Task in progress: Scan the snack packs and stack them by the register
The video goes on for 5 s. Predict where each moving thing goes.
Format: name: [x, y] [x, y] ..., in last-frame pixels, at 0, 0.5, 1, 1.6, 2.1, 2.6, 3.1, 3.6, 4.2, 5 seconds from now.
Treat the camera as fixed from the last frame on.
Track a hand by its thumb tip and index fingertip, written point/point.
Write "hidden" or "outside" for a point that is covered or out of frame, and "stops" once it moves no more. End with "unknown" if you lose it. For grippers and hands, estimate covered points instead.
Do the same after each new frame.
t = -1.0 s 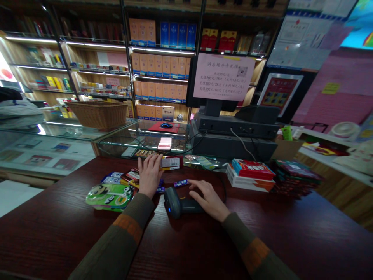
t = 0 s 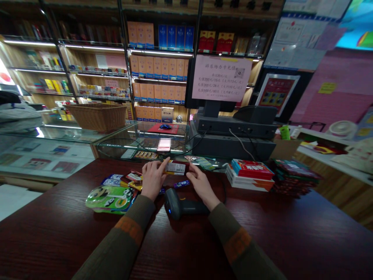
yellow and brown snack pack: [175, 168] [178, 168] [181, 165] [190, 160] [209, 157] [237, 159] [251, 164] stops
left hand: [164, 174]/[168, 158] [166, 172]/[165, 159] [169, 172]/[169, 163] [174, 173]/[177, 161] [193, 173]/[198, 158] [223, 176]/[228, 161] [237, 180]/[240, 166] [239, 180]/[241, 167] [241, 182]/[242, 166] [239, 184]/[238, 164]
right hand: [187, 173]/[186, 162] [189, 173]/[189, 163] [191, 173]/[191, 164] [203, 173]/[203, 163] [225, 172]/[225, 161] [256, 174]/[257, 163] [271, 178]/[270, 168] [268, 179]/[271, 169] [266, 179]/[272, 170] [264, 180]/[271, 170]

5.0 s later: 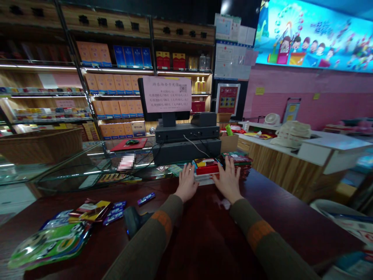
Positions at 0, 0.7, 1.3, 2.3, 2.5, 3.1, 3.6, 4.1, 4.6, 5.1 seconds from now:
yellow and brown snack pack: [91, 210] [91, 210] [91, 210] [91, 210] [92, 211] [91, 210] [117, 194] [142, 186] [143, 184] [143, 183]
left hand: [197, 183]/[195, 165] [165, 178]/[165, 165] [126, 186]/[127, 175] [88, 205]/[90, 197] [85, 205]/[87, 198] [84, 203]/[87, 197] [104, 191]/[109, 185] [129, 192]/[131, 180] [130, 196]/[129, 177] [128, 196]/[128, 177]
right hand: [215, 174]/[218, 163] [189, 179]/[189, 167] [160, 187]/[159, 175] [104, 211]/[110, 206] [95, 215]/[108, 210] [91, 222]/[102, 203] [126, 200]/[124, 175] [154, 192]/[148, 176] [153, 192]/[158, 175] [154, 184]/[157, 181]

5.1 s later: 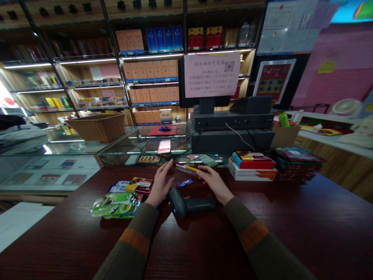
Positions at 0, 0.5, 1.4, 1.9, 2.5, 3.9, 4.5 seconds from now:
dark grey barcode scanner: [185, 204] [185, 204] [185, 204] [186, 204] [189, 196] [189, 198] [187, 201]
yellow and brown snack pack: [186, 168] [185, 171] [180, 169] [176, 167] [173, 167] stops
left hand: [172, 178]/[172, 161] [172, 178]/[174, 161] [170, 178]/[169, 163] [166, 176]/[165, 163] [164, 176]/[163, 162] stops
right hand: [197, 171]/[197, 169] [196, 170]/[196, 174] [197, 186]/[196, 173] [195, 213]/[187, 195] [199, 204]/[191, 188] [199, 205]/[191, 191] [198, 209]/[189, 191]

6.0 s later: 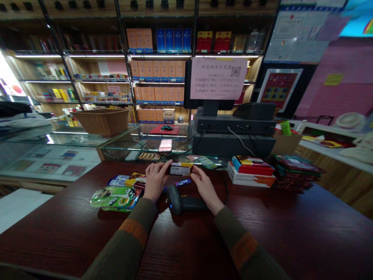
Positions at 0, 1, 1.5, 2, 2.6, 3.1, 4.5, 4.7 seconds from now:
yellow and brown snack pack: [180, 169] [184, 163] [189, 161] [205, 158] [240, 158] [253, 159] stops
left hand: [167, 175]/[170, 161] [173, 172]/[171, 162] [177, 169]/[177, 158] [190, 171]/[193, 159] [223, 173]/[229, 159] [238, 175]/[242, 160] stops
right hand: [192, 174]/[192, 165] [196, 171]/[196, 162] [203, 171]/[202, 162] [223, 171]/[222, 163] [260, 170]/[256, 162] [274, 169]/[269, 164] [272, 172]/[269, 158] [272, 173]/[269, 158]

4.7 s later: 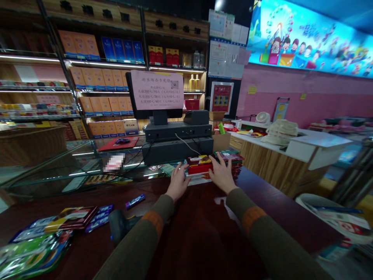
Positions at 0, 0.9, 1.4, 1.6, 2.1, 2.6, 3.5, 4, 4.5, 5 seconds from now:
yellow and brown snack pack: [72, 219] [72, 219] [72, 219] [72, 219] [72, 219] [69, 220] [75, 208] [113, 192] [126, 184] [123, 188]
left hand: [188, 179]/[189, 166] [160, 177]/[164, 168] [125, 187]/[132, 182] [111, 193]/[117, 188] [80, 207]/[87, 200] [62, 213]/[64, 204] [61, 206]/[66, 196] [95, 192]/[99, 183] unknown
right hand: [212, 169]/[209, 157] [189, 174]/[184, 163] [160, 183]/[156, 175] [147, 188]/[143, 181] [110, 202]/[111, 195] [81, 225]/[88, 207] [89, 215]/[92, 194] [126, 195]/[128, 174] [141, 183]/[147, 178] [138, 182]/[142, 184]

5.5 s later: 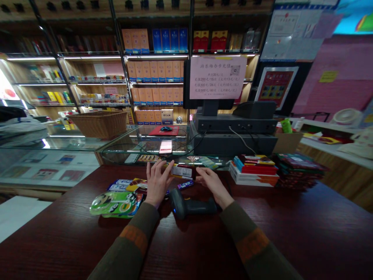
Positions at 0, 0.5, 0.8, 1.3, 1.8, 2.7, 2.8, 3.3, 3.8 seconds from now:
dark grey barcode scanner: [185, 205] [185, 205] [185, 205] [191, 196] [191, 197] [186, 206] stops
yellow and brown snack pack: [181, 171] [177, 169] [172, 168] [168, 168] [164, 168] [165, 168] [165, 168] [170, 168] [178, 171]
left hand: [172, 175]/[173, 162] [168, 176]/[168, 161] [164, 175]/[163, 160] [160, 175]/[160, 160] [158, 175]/[157, 160] [158, 175]/[157, 160] [158, 174]/[157, 160] [161, 174]/[161, 160] [166, 176]/[169, 162]
right hand: [197, 168]/[197, 171] [195, 190]/[195, 176] [194, 218]/[189, 194] [202, 206]/[193, 189] [202, 207]/[194, 192] [198, 216]/[188, 196] [197, 216]/[187, 197] [196, 189]/[192, 178] [192, 178]/[191, 167]

